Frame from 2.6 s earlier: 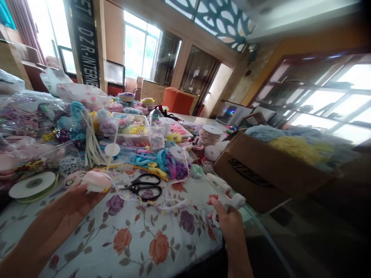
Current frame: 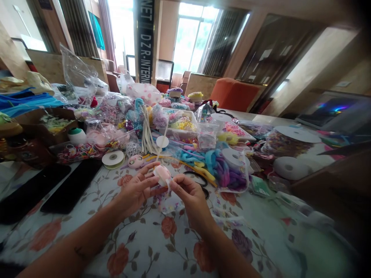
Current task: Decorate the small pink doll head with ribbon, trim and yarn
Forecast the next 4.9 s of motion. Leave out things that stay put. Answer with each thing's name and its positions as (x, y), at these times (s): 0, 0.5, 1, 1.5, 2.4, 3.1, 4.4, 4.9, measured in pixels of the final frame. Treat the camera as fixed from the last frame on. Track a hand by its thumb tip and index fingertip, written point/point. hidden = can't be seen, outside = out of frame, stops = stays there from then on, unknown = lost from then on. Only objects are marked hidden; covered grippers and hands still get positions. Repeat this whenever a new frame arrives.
sheer ribbon trim with pastel tufts: (172, 204) (167, 204) (166, 204) (166, 204) (164, 203) (163, 203) (165, 204) (166, 205)
left hand: (158, 175)/(160, 160) (159, 177)/(160, 163) (160, 177)/(160, 163) (161, 178)/(160, 164) (163, 182)/(160, 164) (163, 181)/(159, 165) (160, 175)/(157, 164) (161, 177)/(159, 166)
right hand: (171, 181)/(172, 186) (170, 182)/(169, 186) (168, 181)/(169, 189) (168, 181)/(168, 188) (166, 181)/(168, 190) (165, 181)/(167, 191) (161, 185)/(166, 188) (163, 184)/(169, 192)

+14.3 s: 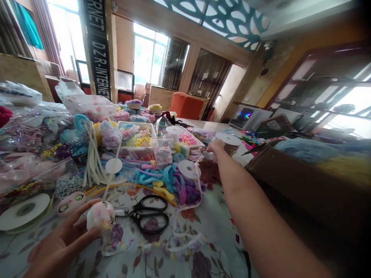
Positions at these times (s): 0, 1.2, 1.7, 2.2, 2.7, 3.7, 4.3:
small pink doll head: hidden (97, 220) (96, 218) (97, 218) (97, 220) (98, 217) (111, 212)
sheer ribbon trim with pastel tufts: hidden (135, 253) (134, 253) (131, 251) (133, 252) (134, 256) (120, 268)
white hot glue gun: hidden (238, 216) (238, 216) (238, 216) (239, 217) (235, 207) (238, 229)

